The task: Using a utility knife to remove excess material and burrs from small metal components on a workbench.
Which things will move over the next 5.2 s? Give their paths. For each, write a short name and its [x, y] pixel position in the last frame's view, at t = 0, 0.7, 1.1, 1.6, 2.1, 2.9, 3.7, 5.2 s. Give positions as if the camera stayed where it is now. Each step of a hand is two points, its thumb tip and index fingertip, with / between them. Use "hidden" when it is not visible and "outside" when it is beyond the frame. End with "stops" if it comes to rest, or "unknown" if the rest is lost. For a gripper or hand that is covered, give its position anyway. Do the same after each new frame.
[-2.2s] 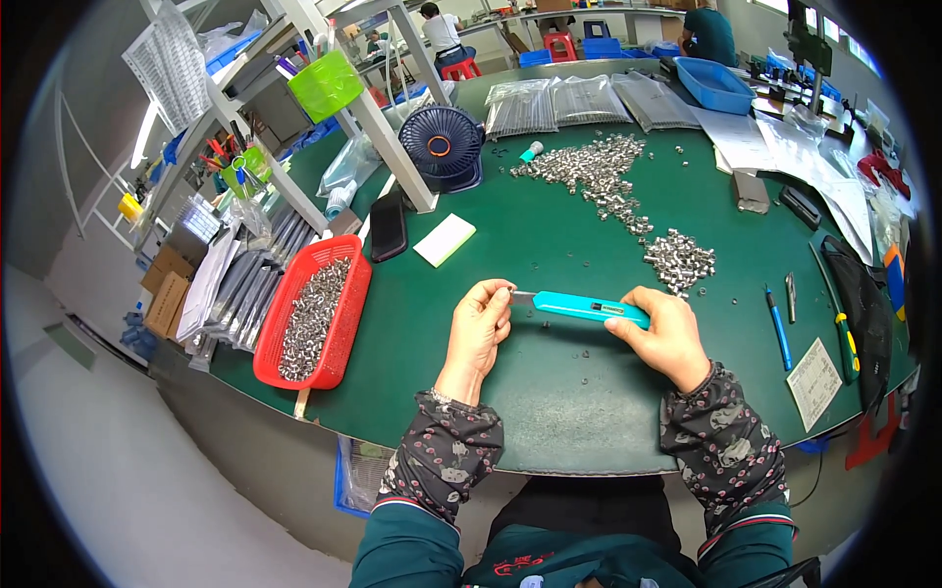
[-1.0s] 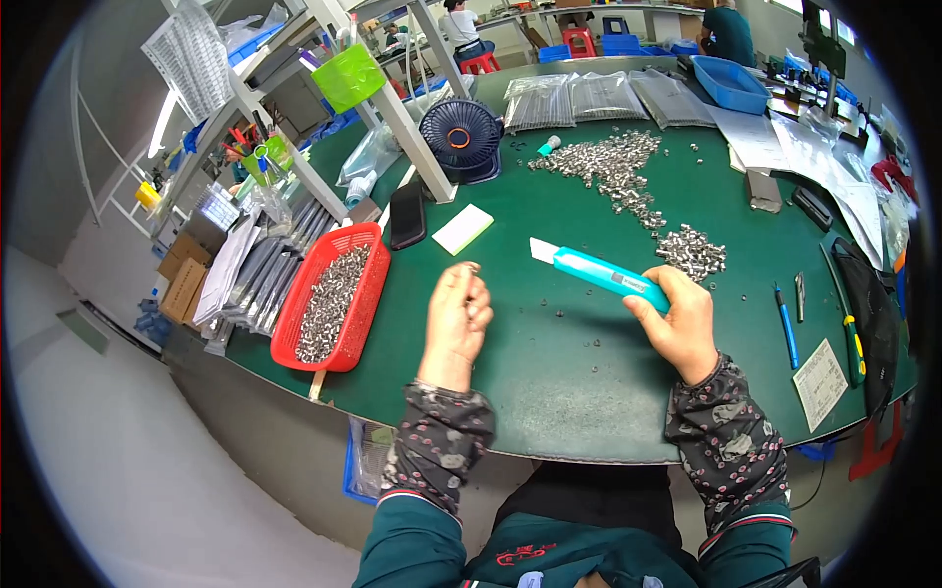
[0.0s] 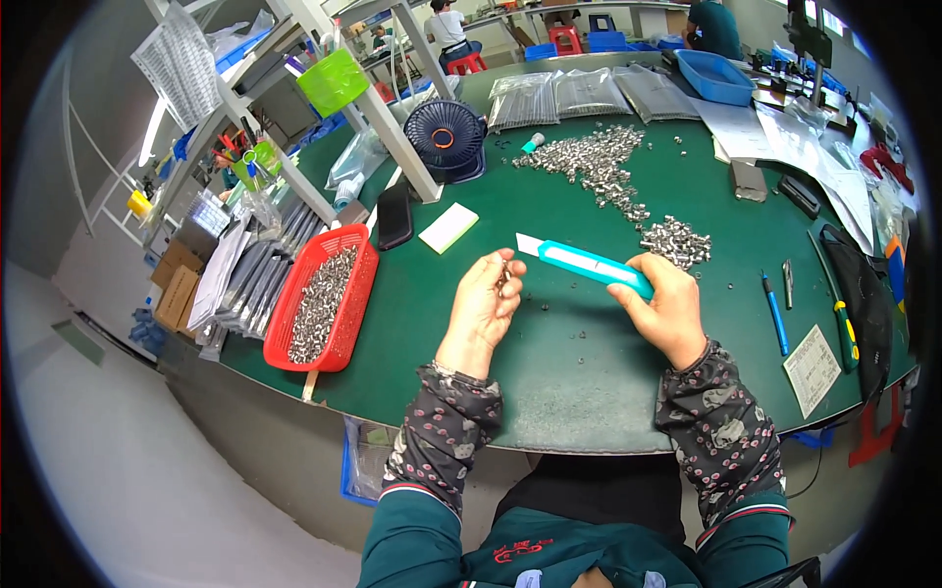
teal utility knife: [587, 265] [578, 289] [580, 290] [580, 289] [576, 292] [578, 290] [581, 282] [582, 280]
left hand: [494, 252]/[508, 256] [488, 267]/[503, 270] [498, 271]/[505, 267] [505, 273]/[508, 267] [496, 268]/[505, 264] stops
right hand: [616, 289]/[635, 273] [605, 310]/[621, 296] [605, 309]/[619, 302] [605, 311]/[620, 305] [602, 311]/[619, 302] [607, 309]/[624, 294] stops

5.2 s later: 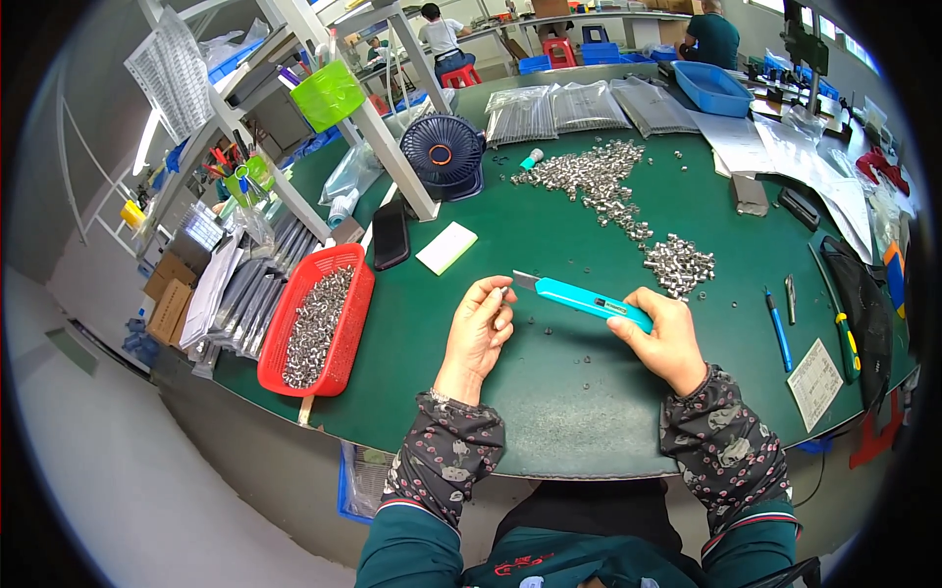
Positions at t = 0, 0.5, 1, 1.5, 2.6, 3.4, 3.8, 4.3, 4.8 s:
left hand: [495, 291]/[503, 283] [495, 291]/[501, 285] [498, 290]/[504, 283] [506, 297]/[511, 291] [494, 289]/[507, 294] [490, 287]/[500, 287] [493, 288]/[504, 287] [496, 287]/[506, 295] [494, 285]/[506, 302]

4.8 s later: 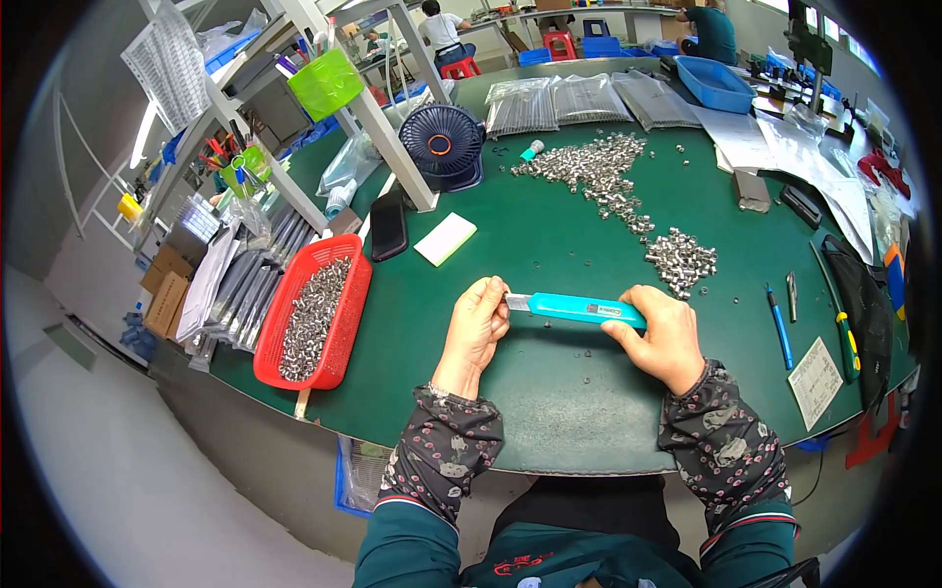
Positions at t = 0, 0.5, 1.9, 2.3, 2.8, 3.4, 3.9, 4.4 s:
teal utility knife: [578, 309] [589, 288] [589, 307] [593, 287] [585, 280] [586, 284] [596, 285] [599, 286]
handful of small metal components: [503, 293] [497, 297] [509, 287] [507, 288] [356, 285] [440, 293] [509, 299] [498, 310]
left hand: [492, 277]/[505, 294] [489, 276]/[503, 300] [499, 283]/[508, 282] [495, 283]/[507, 285] [344, 275]/[358, 276] [414, 281]/[409, 262] [503, 287]/[507, 282] [496, 284]/[503, 280]
right hand: [611, 326]/[628, 311] [619, 314]/[638, 298] [613, 325]/[625, 312] [620, 307]/[629, 306] [611, 303]/[621, 293] [613, 306]/[626, 299] [620, 304]/[632, 296] [624, 308]/[636, 301]

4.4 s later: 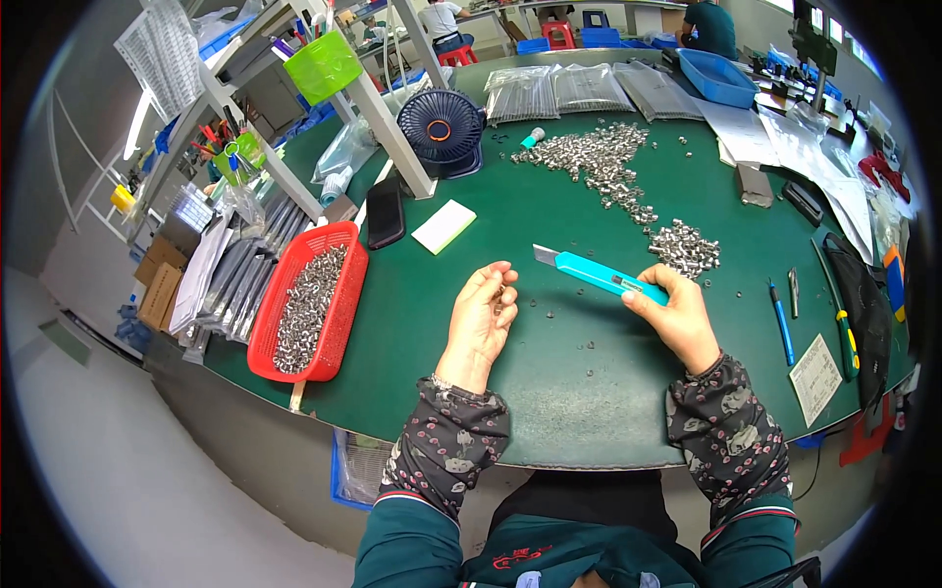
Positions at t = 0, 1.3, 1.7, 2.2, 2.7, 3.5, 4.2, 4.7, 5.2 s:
teal utility knife: [603, 276] [588, 299] [588, 300] [589, 302] [589, 304] [612, 278] [593, 289] [592, 299] [592, 299]
handful of small metal components: [499, 300] [511, 275] [516, 280] [512, 285] [512, 292] [507, 285] [511, 273] [515, 281] [517, 278]
left hand: [497, 273]/[504, 269] [495, 264]/[507, 272] [504, 267]/[515, 278] [502, 265]/[515, 288] [508, 266]/[510, 298] [499, 264]/[512, 285] [500, 268]/[514, 269] stops
right hand: [628, 299]/[640, 292] [615, 318]/[626, 308] [613, 321]/[624, 311] [614, 320]/[630, 305] [616, 320]/[631, 303] [638, 296]/[652, 278] [620, 309]/[633, 300] [619, 314]/[631, 306] [619, 314]/[628, 309]

